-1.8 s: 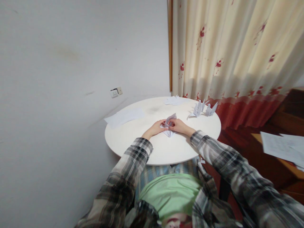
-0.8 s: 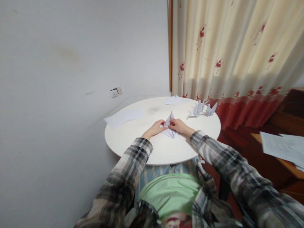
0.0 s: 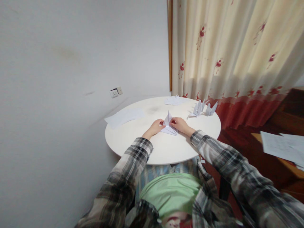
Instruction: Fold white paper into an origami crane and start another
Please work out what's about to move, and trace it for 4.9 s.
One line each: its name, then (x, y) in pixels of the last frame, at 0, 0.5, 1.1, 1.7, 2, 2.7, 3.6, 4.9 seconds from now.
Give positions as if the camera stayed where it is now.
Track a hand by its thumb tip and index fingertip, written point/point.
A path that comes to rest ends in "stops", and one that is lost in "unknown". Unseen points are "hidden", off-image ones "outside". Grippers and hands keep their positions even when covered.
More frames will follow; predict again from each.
right hand: (170, 124)/(170, 124) (171, 123)/(170, 123) (171, 123)/(170, 123) (170, 125)/(169, 126) (170, 124)/(168, 125) (170, 125)/(167, 125) (170, 124)/(165, 124) (169, 125)/(165, 122)

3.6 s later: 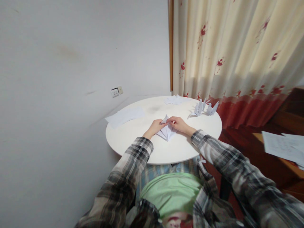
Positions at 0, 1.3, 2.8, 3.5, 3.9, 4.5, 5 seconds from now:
right hand: (171, 123)/(166, 123) (169, 124)/(165, 121) (170, 121)/(165, 118) (168, 121)/(167, 113) (167, 123)/(168, 123) (166, 124)/(169, 125) (166, 125)/(170, 126)

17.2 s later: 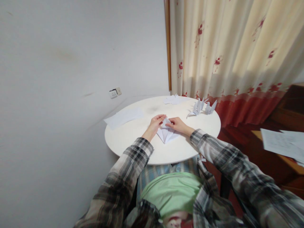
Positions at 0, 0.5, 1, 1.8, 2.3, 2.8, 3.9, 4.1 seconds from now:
left hand: (165, 117)/(165, 116) (167, 119)/(166, 117) (167, 119)/(166, 117) (165, 122)/(162, 124) (164, 123)/(165, 120) (169, 125)/(169, 127) (169, 127)/(168, 121) (170, 128)/(169, 122)
right hand: (166, 125)/(168, 127) (166, 123)/(169, 125) (167, 120)/(170, 123) (168, 123)/(171, 125) (170, 122)/(170, 117) (171, 122)/(170, 123) (168, 121)/(168, 118) (169, 120)/(168, 117)

